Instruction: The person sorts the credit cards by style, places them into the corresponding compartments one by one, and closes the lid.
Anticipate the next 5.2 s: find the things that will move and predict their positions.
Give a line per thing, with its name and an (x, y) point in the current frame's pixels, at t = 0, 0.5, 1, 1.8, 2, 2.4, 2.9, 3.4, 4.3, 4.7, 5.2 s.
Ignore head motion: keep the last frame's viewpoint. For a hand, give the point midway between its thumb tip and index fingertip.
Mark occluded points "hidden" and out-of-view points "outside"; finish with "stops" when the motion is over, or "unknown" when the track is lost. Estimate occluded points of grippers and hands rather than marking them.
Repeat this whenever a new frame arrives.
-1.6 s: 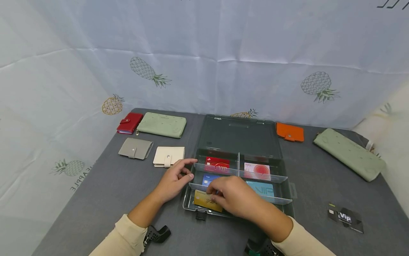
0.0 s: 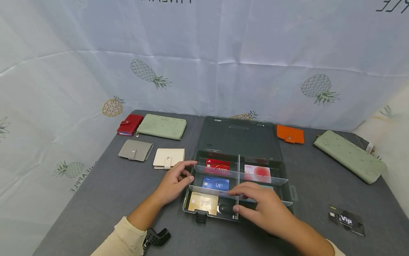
black VIP card: (346, 220) (346, 220) (346, 220) (341, 218) (335, 215) (297, 214) (271, 215) (270, 217) (268, 211) stops
left hand: (194, 172) (195, 172) (194, 172) (194, 172) (194, 172) (194, 171) (195, 171) (194, 172) (192, 168) (196, 156) (198, 146)
right hand: (231, 205) (295, 204) (345, 214) (351, 219) (342, 210) (306, 208) (278, 213) (275, 215) (294, 193) (293, 167) (284, 158)

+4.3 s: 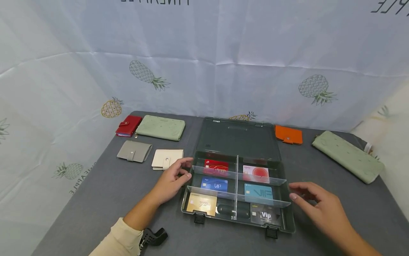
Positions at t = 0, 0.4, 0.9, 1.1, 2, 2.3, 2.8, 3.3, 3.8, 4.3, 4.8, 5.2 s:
translucent compartment box with hinged lid: (238, 176) (238, 176) (238, 176) (238, 176) (239, 166) (239, 165) (239, 169) (240, 177) (242, 168) stops
left hand: (191, 168) (194, 156) (196, 146) (197, 147) (196, 137) (193, 131) (192, 134) (192, 141) (196, 148) (197, 153) (197, 183) (200, 187)
right hand: (292, 193) (291, 167) (282, 158) (282, 158) (284, 149) (290, 144) (295, 149) (296, 158) (294, 162) (293, 164) (249, 186) (212, 194)

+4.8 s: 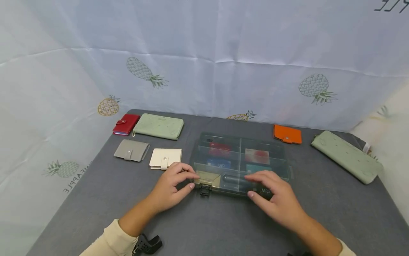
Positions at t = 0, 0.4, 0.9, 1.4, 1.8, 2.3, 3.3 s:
left hand: (195, 183) (198, 187) (199, 189) (202, 186) (203, 186) (253, 208) (271, 204)
right hand: (248, 187) (211, 194) (209, 193) (210, 187) (213, 190) (263, 202) (273, 204)

